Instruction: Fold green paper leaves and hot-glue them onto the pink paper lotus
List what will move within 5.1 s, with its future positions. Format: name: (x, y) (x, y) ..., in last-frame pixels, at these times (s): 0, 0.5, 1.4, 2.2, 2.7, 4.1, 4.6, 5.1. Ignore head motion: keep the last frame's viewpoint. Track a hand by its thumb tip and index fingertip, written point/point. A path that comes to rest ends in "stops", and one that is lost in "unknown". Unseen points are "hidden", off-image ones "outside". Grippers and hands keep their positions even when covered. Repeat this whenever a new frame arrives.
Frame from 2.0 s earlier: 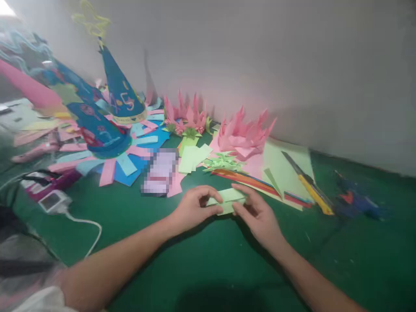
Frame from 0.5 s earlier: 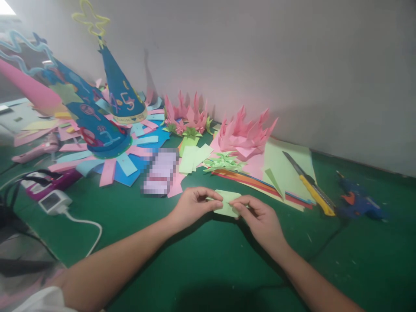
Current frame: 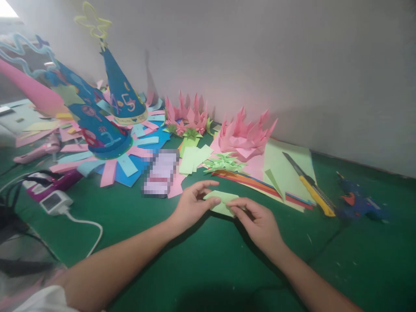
left hand: (222, 200)/(218, 185) (209, 203)/(217, 211) (209, 211)/(208, 215) (213, 209)/(217, 202) (207, 209)/(213, 203) (208, 203)/(216, 205) (213, 220)/(213, 216) (215, 220)/(211, 215)
right hand: (233, 207)/(229, 209) (240, 212)/(226, 215) (230, 211)/(223, 205) (229, 216)/(209, 213) (228, 217)/(212, 211) (216, 225)/(205, 218) (235, 212)/(228, 213) (224, 217)/(220, 214)

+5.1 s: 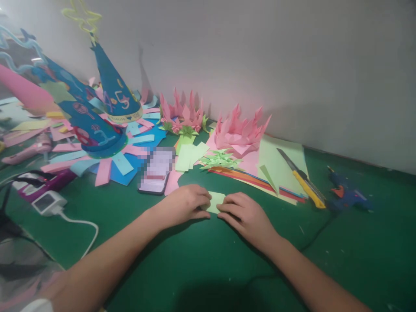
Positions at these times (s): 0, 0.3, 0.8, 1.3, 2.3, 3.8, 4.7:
left hand: (212, 216)/(207, 211) (211, 210)/(208, 209) (213, 212)/(208, 208) (209, 204)/(207, 209) (208, 201)/(207, 204) (207, 200)/(210, 206) (209, 198)/(210, 193)
right hand: (221, 213)/(216, 210) (220, 213)/(218, 209) (222, 210)/(219, 210) (224, 205)/(220, 210) (224, 203)/(222, 207) (231, 208)/(224, 215) (224, 199)/(218, 193)

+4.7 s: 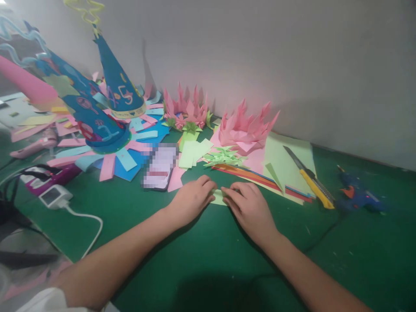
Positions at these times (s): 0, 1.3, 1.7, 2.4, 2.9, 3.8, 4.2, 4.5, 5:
light green folded paper leaf: (219, 198) (219, 200) (218, 200) (220, 199) (221, 200) (224, 198) (226, 200) (225, 201) (225, 204)
left hand: (212, 196)/(214, 190) (210, 199)/(207, 205) (209, 197)/(207, 201) (212, 204)/(212, 204) (215, 202)/(213, 202) (229, 199)/(228, 205) (228, 197)/(224, 203) (227, 194)/(220, 202) (226, 197)/(220, 206)
right hand: (228, 197)/(221, 191) (228, 203)/(223, 201) (228, 204)/(223, 202) (224, 205)/(221, 201) (225, 207)/(220, 197) (233, 198)/(229, 188) (232, 202)/(228, 193) (231, 202)/(224, 198) (229, 200)/(227, 201)

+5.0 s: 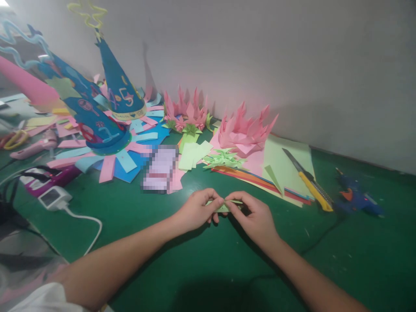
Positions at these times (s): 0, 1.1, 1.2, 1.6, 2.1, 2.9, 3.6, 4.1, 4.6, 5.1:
light green folded paper leaf: (224, 206) (225, 197) (224, 197) (223, 198) (221, 200) (222, 195) (220, 193) stops
left hand: (226, 199)/(220, 208) (224, 193)/(219, 201) (224, 193)/(218, 200) (225, 194)/(221, 197) (229, 201)/(227, 202) (223, 196)/(223, 195) (221, 194)/(221, 193) (218, 194)/(219, 190) (217, 195)/(221, 189) (217, 192)/(221, 191)
right hand: (229, 202)/(227, 203) (229, 201)/(235, 195) (231, 202)/(234, 203) (229, 205)/(225, 206) (228, 205)/(228, 209) (234, 202)/(228, 198) (234, 203)/(226, 195) stops

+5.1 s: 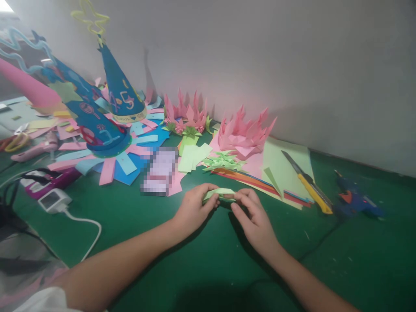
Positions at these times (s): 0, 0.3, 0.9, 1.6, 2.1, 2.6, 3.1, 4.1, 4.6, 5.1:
light green folded paper leaf: (220, 193) (218, 193) (218, 197) (225, 201) (222, 204) (220, 206) (222, 206) stops
left hand: (217, 194)/(221, 193) (218, 194)/(220, 193) (220, 195)/(222, 199) (226, 195)/(224, 201) (227, 203)/(223, 202) (221, 212)/(221, 205) (224, 209)/(223, 206) (227, 207)/(224, 206) (232, 208)/(223, 206) (227, 204)/(222, 204)
right hand: (234, 203)/(227, 197) (233, 206)/(225, 196) (230, 208)/(221, 200) (228, 206)/(231, 198) (228, 208)/(227, 204) (229, 210)/(225, 203) (229, 210)/(226, 204) (230, 211)/(229, 209) (231, 208)/(232, 214) (230, 209)/(227, 212)

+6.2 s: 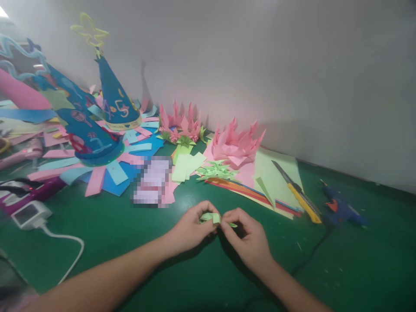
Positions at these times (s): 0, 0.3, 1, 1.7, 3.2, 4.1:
left hand: (221, 221)/(216, 219) (224, 220)/(217, 218) (216, 224)/(217, 222) (222, 220)/(219, 219) (221, 216)/(216, 220) (223, 216)/(212, 199)
right hand: (224, 222)/(225, 229) (225, 218)/(227, 225) (224, 222)/(219, 222) (222, 222)/(220, 213) (221, 214)/(222, 221) (226, 213)/(225, 220)

